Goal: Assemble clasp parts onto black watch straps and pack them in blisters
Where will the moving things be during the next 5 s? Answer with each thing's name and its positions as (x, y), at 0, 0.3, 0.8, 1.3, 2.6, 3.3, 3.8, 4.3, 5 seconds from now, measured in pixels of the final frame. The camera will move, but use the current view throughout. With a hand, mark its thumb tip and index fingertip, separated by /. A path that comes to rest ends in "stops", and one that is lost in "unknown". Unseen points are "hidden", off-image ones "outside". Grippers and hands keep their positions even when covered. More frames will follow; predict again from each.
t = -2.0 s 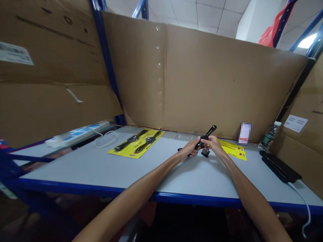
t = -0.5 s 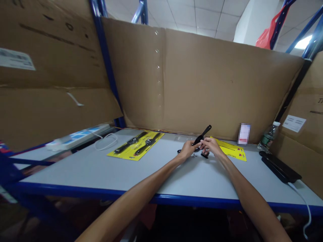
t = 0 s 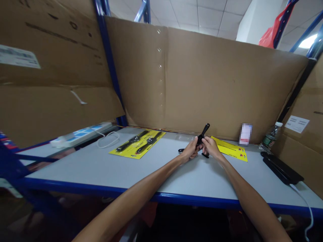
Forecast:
black watch strap: (200, 139) (200, 139) (197, 135) (194, 136) (194, 141) (190, 144) stops
black watch strap: (150, 141) (150, 141) (150, 141) (150, 141) (150, 141) (150, 141) (150, 141) (151, 143) (155, 127)
yellow backing card: (148, 145) (148, 145) (148, 145) (148, 145) (148, 145) (148, 145) (148, 145) (150, 145) (157, 126)
clear plastic blister: (149, 143) (149, 143) (149, 143) (149, 143) (149, 143) (149, 143) (149, 143) (150, 145) (156, 127)
small black clasp part: (201, 140) (202, 140) (205, 139) (204, 150) (205, 153) stops
left hand: (200, 135)/(198, 148) (199, 136)/(197, 149) (197, 133)/(194, 145) (192, 132)/(196, 143) (185, 136)/(186, 137) (182, 140)/(179, 143) (170, 135)/(168, 133) (165, 138)/(158, 137) (157, 119)/(158, 124)
right hand: (200, 138)/(202, 143) (200, 138)/(202, 144) (205, 138)/(206, 144) (207, 150)/(205, 151) unknown

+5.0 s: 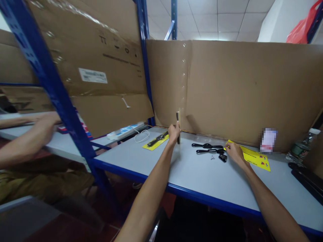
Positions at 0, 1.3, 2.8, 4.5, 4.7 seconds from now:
black watch strap: (178, 128) hidden hidden (183, 135) (186, 134)
yellow backing card: (179, 127) (199, 139) (197, 142) (253, 139) (249, 149)
clear plastic blister: (178, 128) (201, 139) (196, 142) (184, 136) (187, 134)
left hand: (179, 120)/(180, 125) (199, 129)/(207, 134) (186, 132)/(194, 132) (178, 130)/(184, 128) (180, 130)/(186, 129)
right hand: (227, 147)/(225, 148) (202, 153)/(202, 154) (208, 150)/(206, 152) (272, 141)/(268, 143) (266, 148)/(270, 151)

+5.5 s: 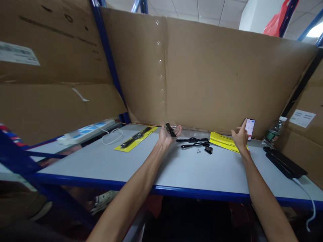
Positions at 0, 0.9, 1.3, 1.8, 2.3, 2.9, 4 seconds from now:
black watch strap: (171, 130) (194, 140) (200, 143) (206, 139) (208, 139) (208, 137) (204, 137)
clear plastic blister: (172, 130) (197, 140) (202, 141) (192, 134) (173, 138) (151, 144) (151, 144)
left hand: (162, 126)/(171, 126) (197, 134)/(198, 135) (204, 135)/(203, 137) (193, 131)/(193, 128) (164, 127)/(160, 121) (209, 138)/(208, 146) (201, 140)/(201, 143)
right hand: (232, 131)/(246, 121) (198, 139)/(197, 138) (202, 134)/(201, 139) (205, 135)/(205, 136) (208, 136)/(206, 136) (207, 135)/(209, 137) (204, 133)/(203, 141)

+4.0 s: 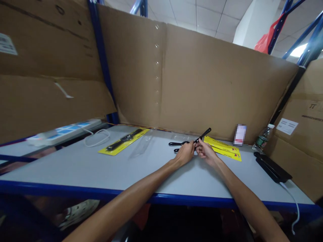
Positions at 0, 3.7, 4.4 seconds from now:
left hand: (194, 144)/(195, 147) (198, 145)/(198, 152) (198, 146)/(199, 153)

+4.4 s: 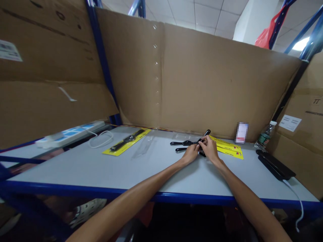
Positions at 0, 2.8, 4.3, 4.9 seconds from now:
black watch strap: (201, 142) (202, 143) (200, 140) (189, 135)
left hand: (199, 145)/(200, 152) (201, 145)/(199, 151) (200, 139)/(198, 148) (191, 134)/(190, 142)
right hand: (200, 142)/(201, 141) (199, 145)/(199, 145) (201, 139)/(201, 142) (210, 141)/(210, 145)

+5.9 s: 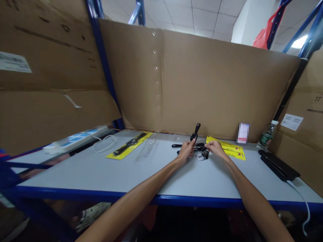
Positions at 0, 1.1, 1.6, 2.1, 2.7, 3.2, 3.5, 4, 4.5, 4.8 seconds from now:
black watch strap: (194, 138) (205, 143) (227, 139) (229, 143) (230, 148) (239, 151) stops
yellow backing card: (229, 147) (229, 147) (229, 147) (229, 147) (229, 147) (218, 146) (219, 145) (228, 147) (232, 148) (231, 147)
left hand: (197, 137)/(194, 146) (202, 144)/(195, 147) (186, 136)/(186, 139) (190, 149)/(192, 148) (188, 149)/(189, 148) (184, 148)/(186, 148) (184, 148)/(186, 148) (185, 148)/(185, 147) (188, 147)/(190, 145) (189, 147)/(191, 145)

